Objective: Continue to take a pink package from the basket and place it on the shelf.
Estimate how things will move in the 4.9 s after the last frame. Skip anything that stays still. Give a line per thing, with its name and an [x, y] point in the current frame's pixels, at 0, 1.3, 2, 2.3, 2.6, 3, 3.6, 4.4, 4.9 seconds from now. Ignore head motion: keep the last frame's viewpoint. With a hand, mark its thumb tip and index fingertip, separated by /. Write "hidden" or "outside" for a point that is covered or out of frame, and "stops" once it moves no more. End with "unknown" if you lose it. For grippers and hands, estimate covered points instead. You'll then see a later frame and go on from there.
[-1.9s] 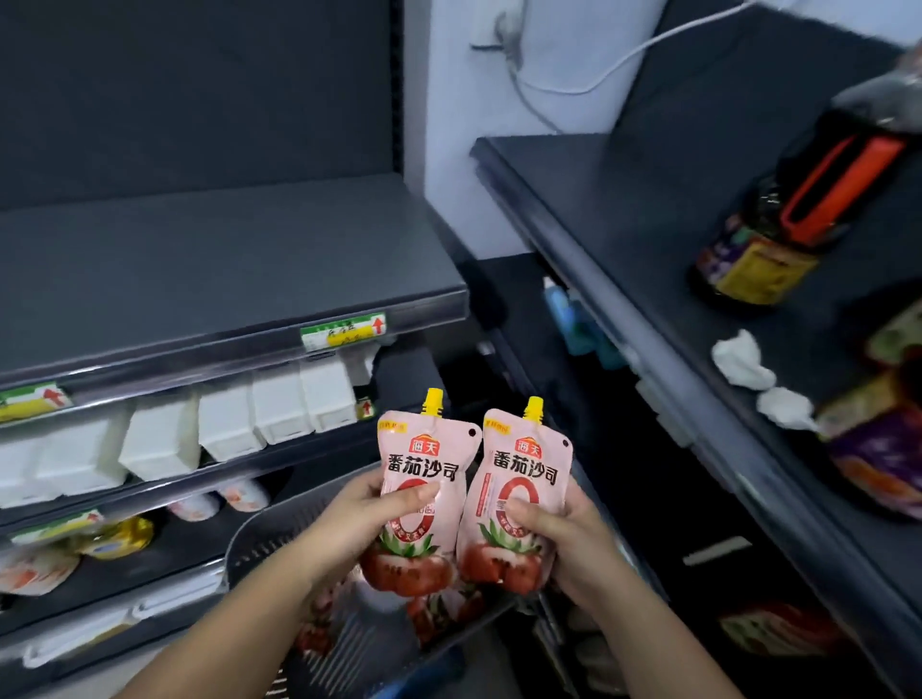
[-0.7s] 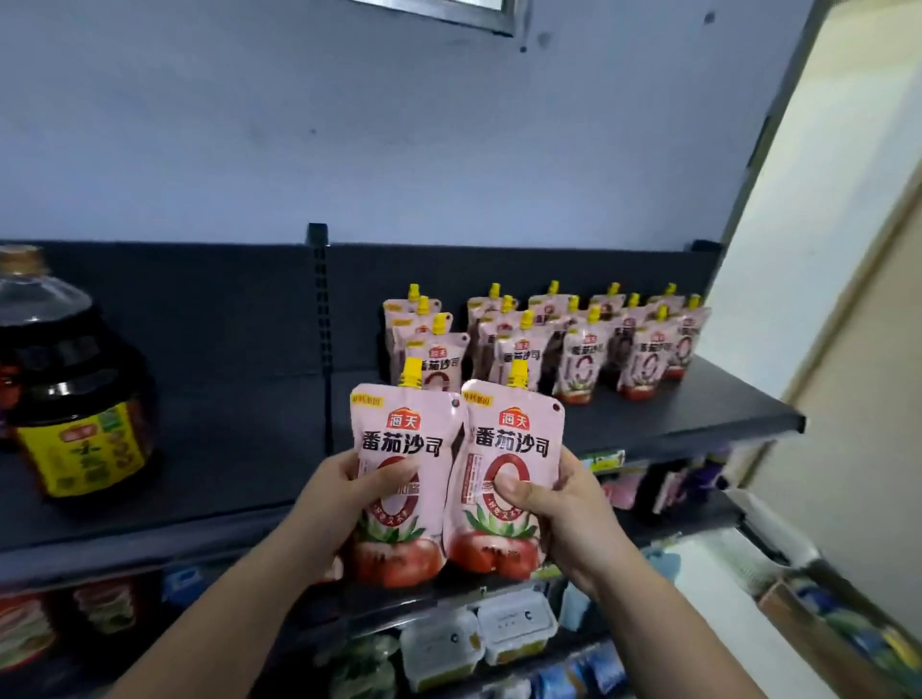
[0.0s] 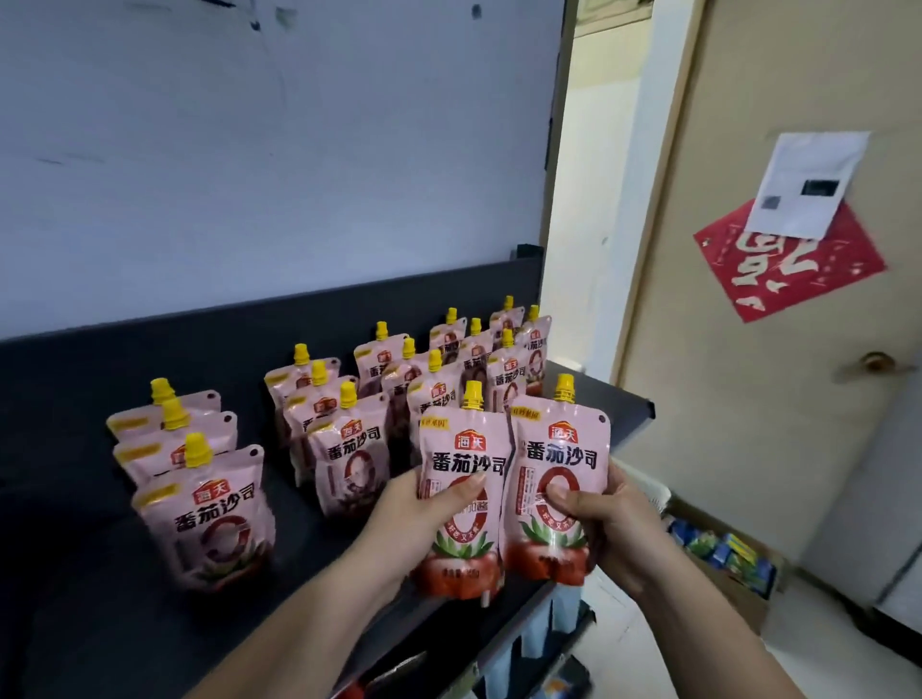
pink ketchup pouch with yellow cap: [464, 497] [573, 357] stops
pink ketchup pouch with yellow cap: [555, 487] [595, 367] [602, 360] [604, 335] [569, 338] [544, 336] [424, 376] [249, 544] [245, 580]
left hand: [482, 481]/[481, 469] [566, 388]/[554, 372] [575, 408]/[522, 383] [615, 366]/[585, 366] [606, 330]/[586, 337] [586, 311]/[570, 325] [497, 370]/[452, 357] [304, 595]/[260, 521] [282, 646]/[262, 586]
right hand: [546, 509]/[543, 468] [604, 374]/[591, 358] [615, 361]/[597, 352] [626, 327]/[601, 324] [598, 303]/[579, 305] [599, 341]/[576, 322] [488, 392]/[485, 363] [325, 566]/[321, 516] [266, 552]/[253, 547]

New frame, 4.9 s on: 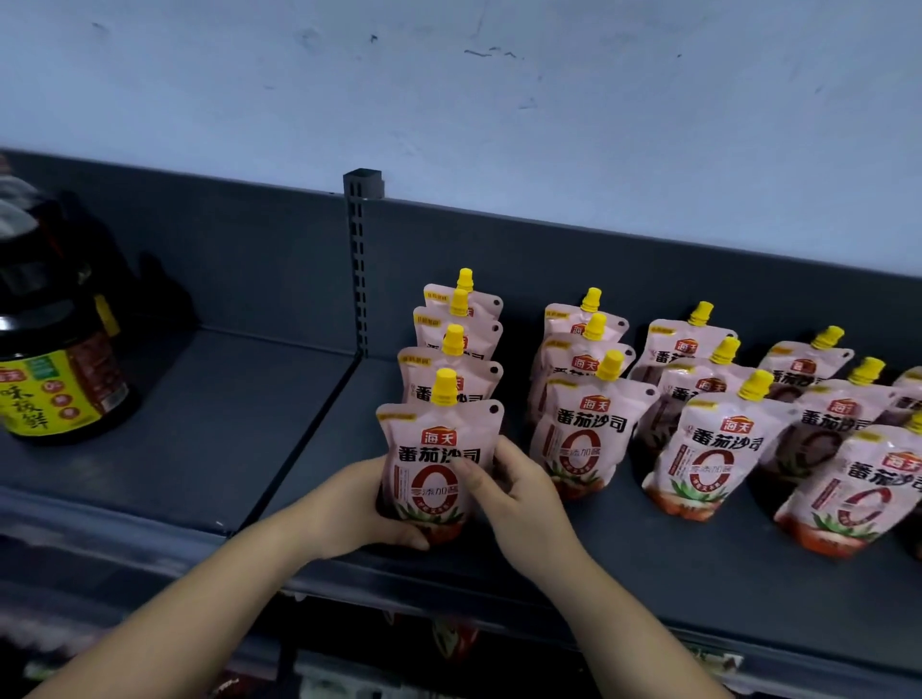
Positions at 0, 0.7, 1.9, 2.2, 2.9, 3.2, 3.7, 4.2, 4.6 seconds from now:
left hand: [430, 544]/[443, 485] [419, 525]/[431, 464] outside/[46, 698] outside outside outside outside outside outside
right hand: [453, 462]/[448, 449] [445, 513]/[452, 469] outside/[228, 614] outside outside outside outside outside outside

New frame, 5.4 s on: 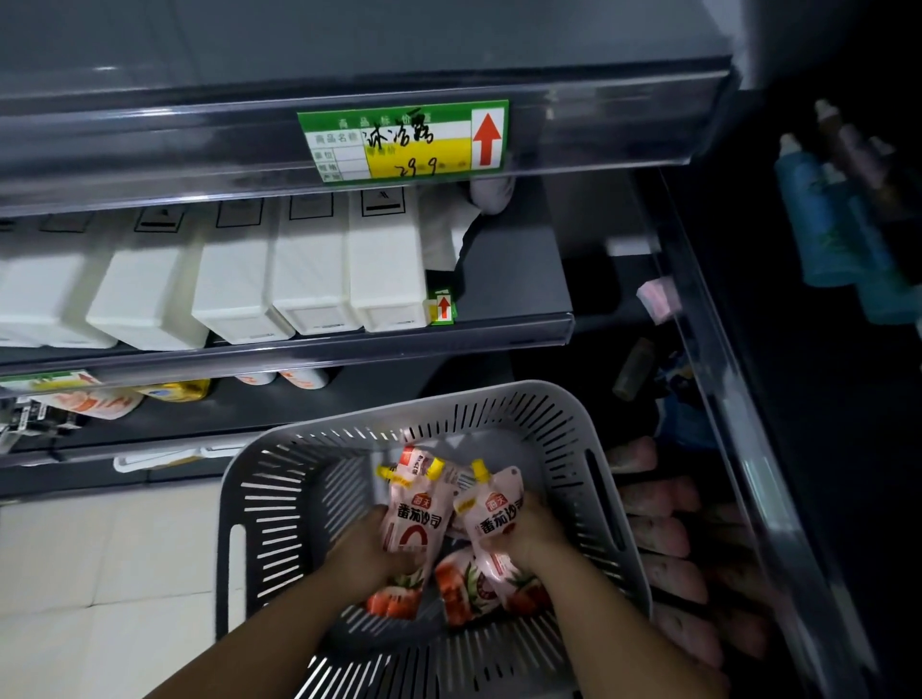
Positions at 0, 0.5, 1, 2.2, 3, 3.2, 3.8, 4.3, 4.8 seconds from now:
right hand: [476, 544]/[507, 502] [474, 558]/[487, 530] [490, 567]/[493, 530] unknown

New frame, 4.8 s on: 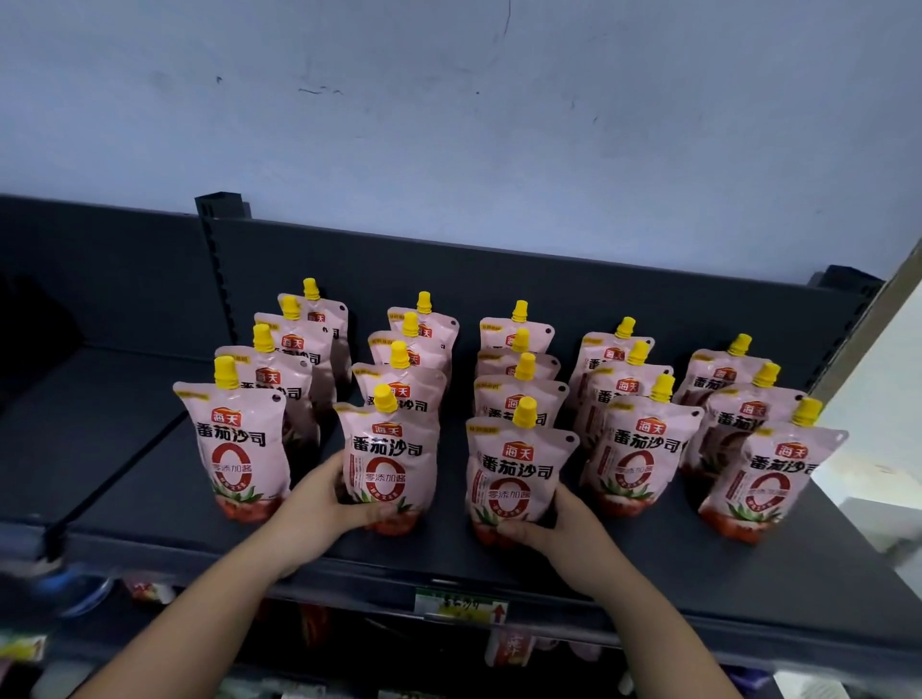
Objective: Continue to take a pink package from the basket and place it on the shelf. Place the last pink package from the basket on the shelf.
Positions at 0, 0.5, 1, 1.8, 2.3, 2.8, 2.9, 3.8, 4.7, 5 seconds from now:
left hand: [395, 515]/[387, 458] [390, 506]/[368, 450] [377, 501]/[369, 458] [352, 560]/[336, 494] outside outside outside outside outside outside
right hand: [500, 528]/[508, 477] [520, 510]/[532, 472] [527, 515]/[526, 479] [513, 580]/[540, 539] [131, 640]/[149, 566] outside outside outside outside outside

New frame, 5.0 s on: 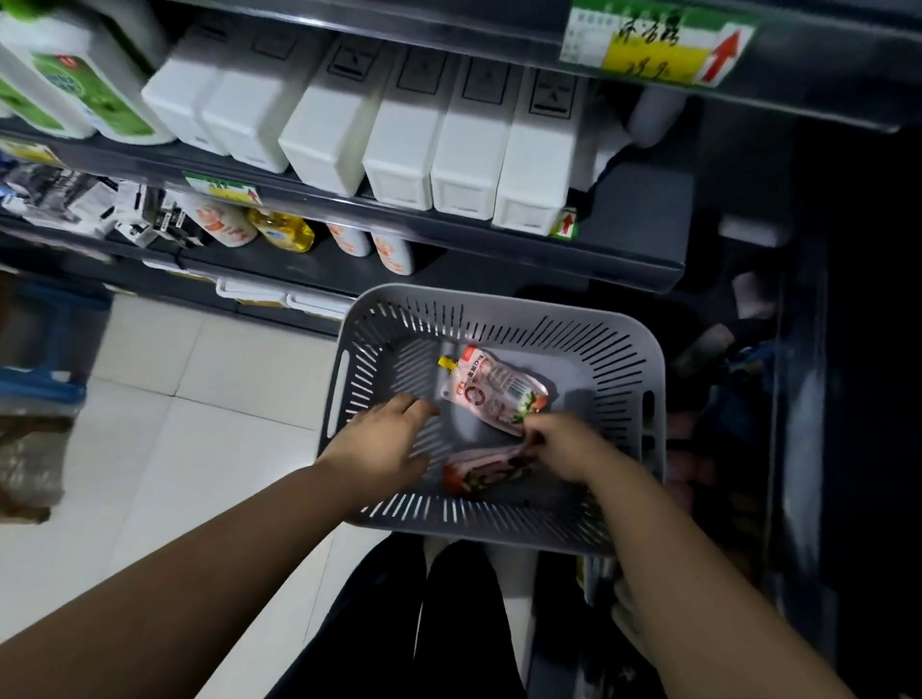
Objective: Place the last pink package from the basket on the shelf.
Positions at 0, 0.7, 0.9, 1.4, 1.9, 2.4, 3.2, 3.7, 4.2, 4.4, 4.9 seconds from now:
pink ketchup pouch with yellow cap: [490, 468] [486, 417] [472, 426] [408, 433] [416, 425] [424, 417] [645, 667] hidden hidden hidden hidden
pink ketchup pouch with yellow cap: [497, 391] [497, 391] [497, 391] [484, 384] [514, 417] [569, 421] outside hidden hidden hidden hidden
left hand: [428, 455]/[438, 403] [504, 450]/[484, 406] [483, 443]/[481, 416] [420, 419]/[419, 418] [424, 423]/[429, 418] [449, 412]/[459, 407] outside/[700, 619] unknown
right hand: [538, 449]/[524, 447] [495, 354]/[487, 364] [512, 297]/[504, 324] [500, 411]/[496, 361] [519, 433]/[489, 432] [530, 486]/[536, 428] outside unknown

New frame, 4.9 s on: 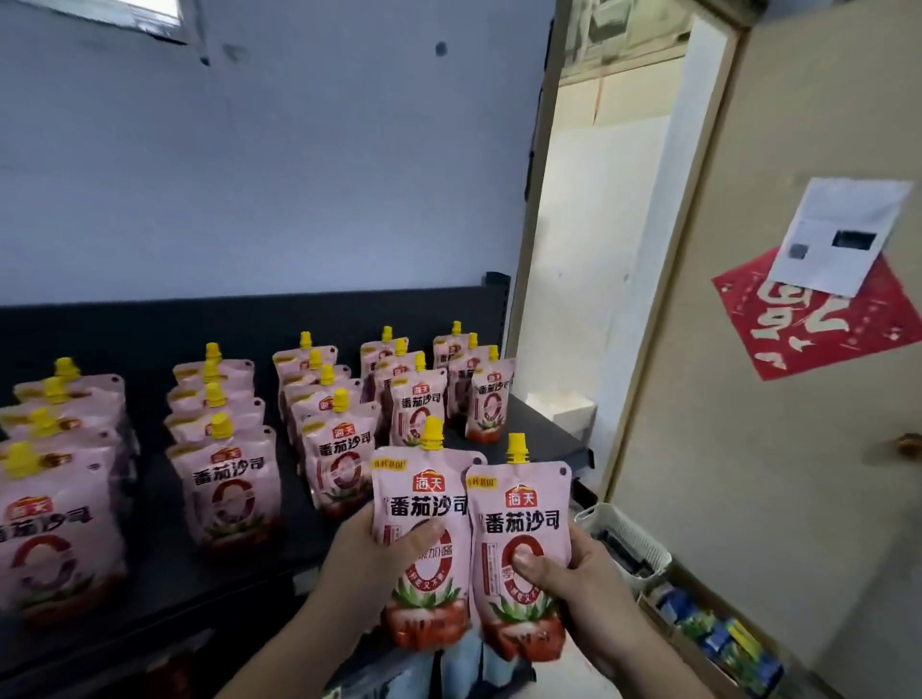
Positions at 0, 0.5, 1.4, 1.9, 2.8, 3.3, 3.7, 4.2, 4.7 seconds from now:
pink ketchup pouch with yellow cap: [426, 545] [447, 438] [433, 436] [447, 425] stops
pink ketchup pouch with yellow cap: [519, 558] [526, 436] [539, 420] [539, 412] [542, 377] [534, 401] [522, 414] [510, 416] [509, 415]
left hand: [438, 531]/[437, 514] [456, 432]/[449, 417] [448, 455]/[421, 421] [478, 453]/[449, 440] [544, 368]/[533, 372] [531, 417]/[517, 397] [535, 448]/[510, 404] [525, 451]/[502, 412] [516, 459]/[482, 425]
right hand: [507, 564]/[505, 522] [522, 434]/[521, 419] [543, 422]/[526, 415] [543, 414]/[525, 408] [563, 415]/[561, 374] [547, 378]/[540, 358] [522, 379]/[525, 381] [526, 422]/[519, 408] [527, 426]/[521, 411]

